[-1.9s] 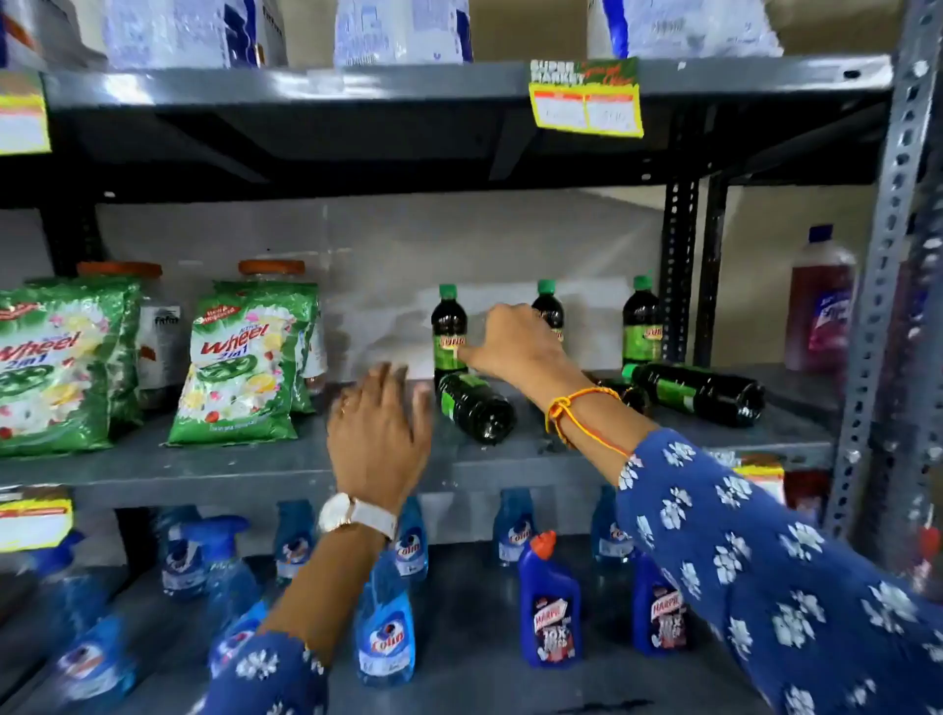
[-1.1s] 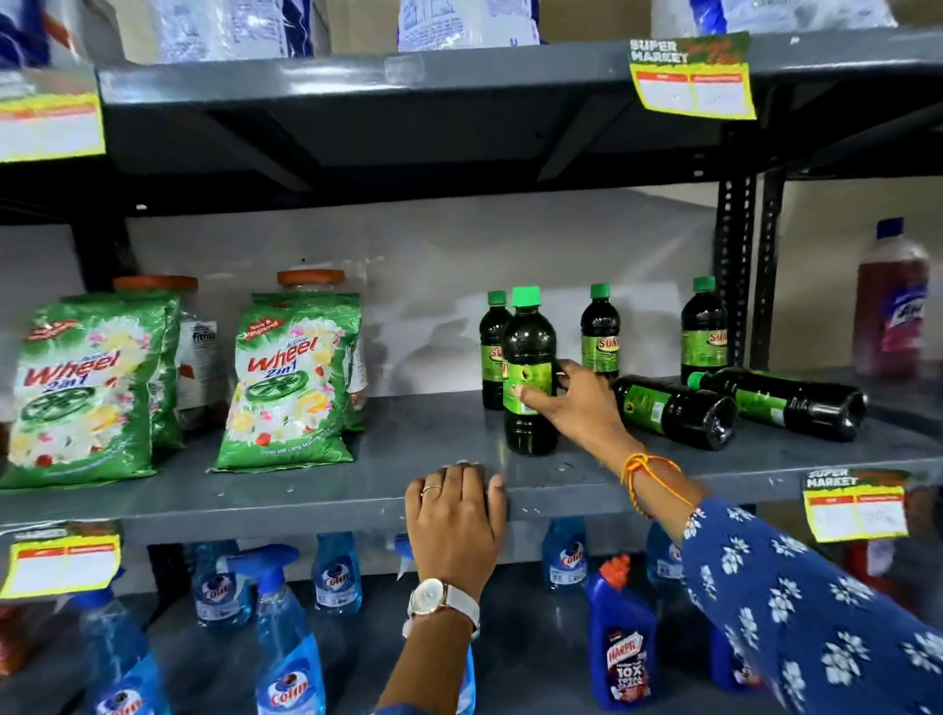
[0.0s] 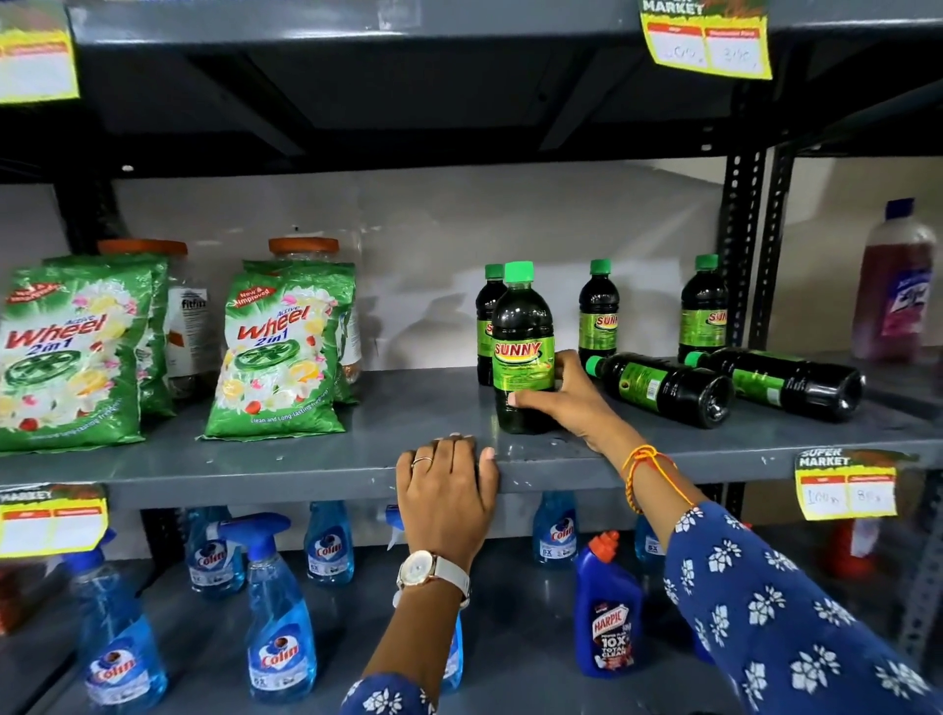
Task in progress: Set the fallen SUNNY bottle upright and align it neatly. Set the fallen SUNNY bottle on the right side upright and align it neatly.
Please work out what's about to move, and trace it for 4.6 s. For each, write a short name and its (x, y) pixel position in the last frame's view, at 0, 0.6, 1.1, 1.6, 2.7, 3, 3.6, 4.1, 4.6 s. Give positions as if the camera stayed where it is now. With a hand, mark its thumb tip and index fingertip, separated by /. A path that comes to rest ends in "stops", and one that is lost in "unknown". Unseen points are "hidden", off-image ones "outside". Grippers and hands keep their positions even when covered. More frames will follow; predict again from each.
dark SUNNY bottle with green cap: (660, 388) (660, 388) (660, 388) (660, 388) (647, 343) (652, 345) (655, 347) (690, 357) (696, 355)
left hand: (481, 449)/(466, 458) (481, 449)/(467, 467) (479, 449)/(463, 467) (539, 438)/(514, 419) (634, 425)/(620, 449) (632, 426)/(623, 449) (634, 429)/(624, 450) (636, 430)/(623, 450) (650, 414)/(616, 394)
right hand: (509, 398)/(537, 365) (516, 407)/(533, 370) (518, 417)/(534, 374) (586, 352)/(617, 327) (639, 391)/(666, 363) (643, 392)/(664, 359) (655, 390)/(666, 359) (688, 412)/(701, 373) (722, 377)/(727, 345)

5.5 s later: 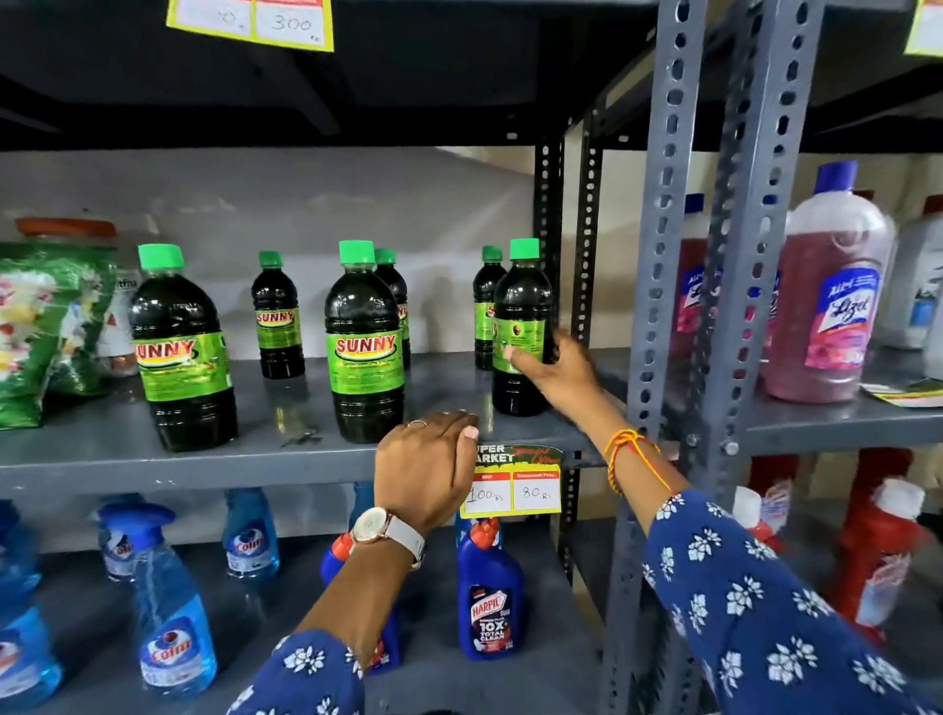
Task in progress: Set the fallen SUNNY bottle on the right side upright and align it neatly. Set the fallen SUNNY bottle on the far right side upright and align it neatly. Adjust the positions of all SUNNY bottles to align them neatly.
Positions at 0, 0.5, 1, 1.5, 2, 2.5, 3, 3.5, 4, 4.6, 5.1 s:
left hand: (468, 427)/(471, 431) (467, 427)/(468, 431) (465, 425)/(470, 432) (465, 424)/(468, 432) (465, 426)/(467, 435) (463, 427)/(465, 436) (462, 428)/(466, 433) (457, 423)/(466, 396) (228, 421)/(114, 401) (217, 425)/(169, 436) (239, 403)/(126, 363)
right hand: (504, 351)/(517, 339) (502, 373)/(524, 353) (502, 380)/(528, 363) (495, 378)/(523, 341) (495, 375)/(532, 336) (511, 386)/(541, 344) (515, 388)/(543, 345) (504, 374)/(569, 325) (330, 423)/(396, 380) (335, 418)/(396, 386) (439, 357)/(522, 296)

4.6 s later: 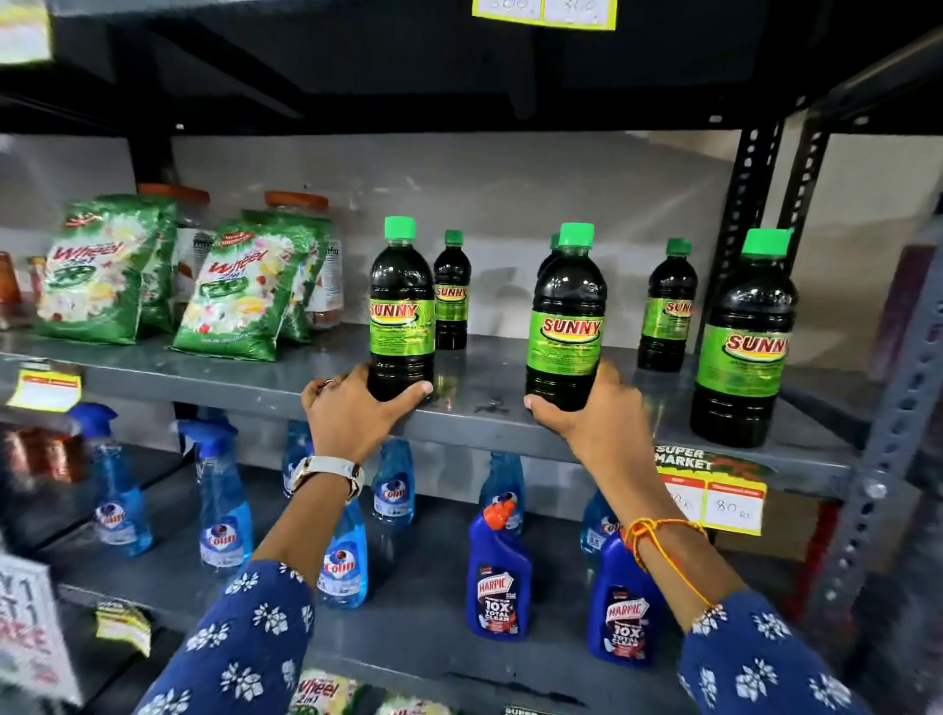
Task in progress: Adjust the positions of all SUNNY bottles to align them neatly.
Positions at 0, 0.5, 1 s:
left hand: (427, 384)/(378, 387) (468, 366)/(378, 318) (597, 405)/(514, 364)
right hand: (529, 394)/(584, 372) (678, 349)/(777, 294) (698, 427)/(728, 392)

